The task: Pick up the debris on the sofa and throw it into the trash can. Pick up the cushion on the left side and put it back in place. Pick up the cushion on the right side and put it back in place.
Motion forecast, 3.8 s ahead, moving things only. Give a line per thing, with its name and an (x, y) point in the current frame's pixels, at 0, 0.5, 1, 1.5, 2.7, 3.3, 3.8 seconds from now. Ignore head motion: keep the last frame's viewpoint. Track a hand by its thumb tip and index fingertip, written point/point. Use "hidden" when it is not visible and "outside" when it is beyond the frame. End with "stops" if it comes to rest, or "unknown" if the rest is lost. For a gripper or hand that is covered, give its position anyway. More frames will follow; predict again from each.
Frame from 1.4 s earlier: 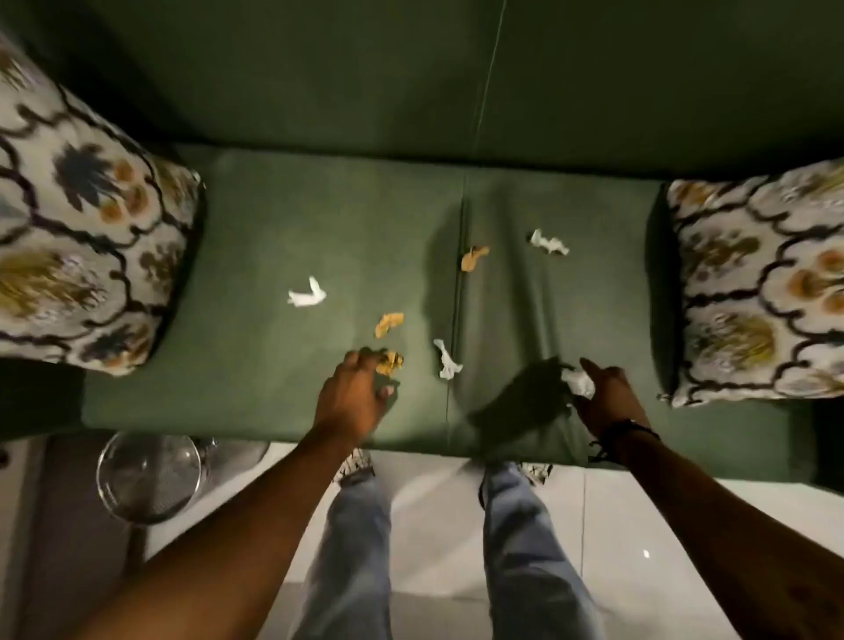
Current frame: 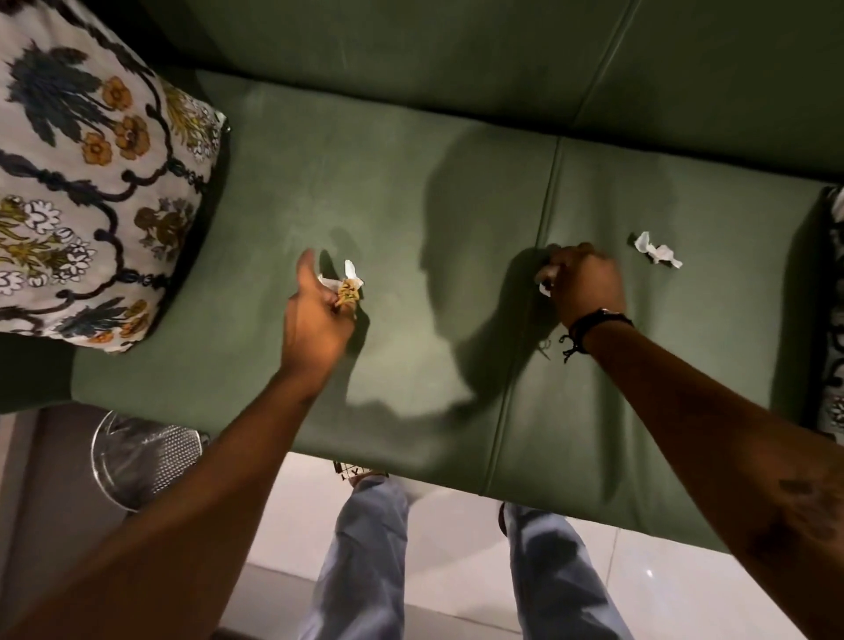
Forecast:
white folded tissue scrap: (343, 277) (372, 285) (288, 390) hidden hidden hidden hidden
orange patterned wrapper: (347, 296) (379, 305) (301, 401) hidden hidden hidden hidden
white crumpled tissue wad: (545, 285) (634, 270) (350, 405) (140, 464) hidden hidden hidden
floral patterned cushion: (90, 191) (90, 191) (90, 191) (90, 191) outside (429, 16) (429, 16)
floral patterned cushion: (835, 323) (835, 323) (835, 323) (835, 323) (835, 323) (835, 323) outside
left hand: (342, 308)/(318, 256) (373, 312)/(381, 305) (301, 418)/(304, 411) (132, 483)/(115, 475) (78, 16)/outside (823, 346)/(741, 256) outside
right hand: (559, 269)/(548, 265) (647, 266)/(647, 260) (364, 398)/(350, 395) (143, 466)/(143, 453) outside outside outside

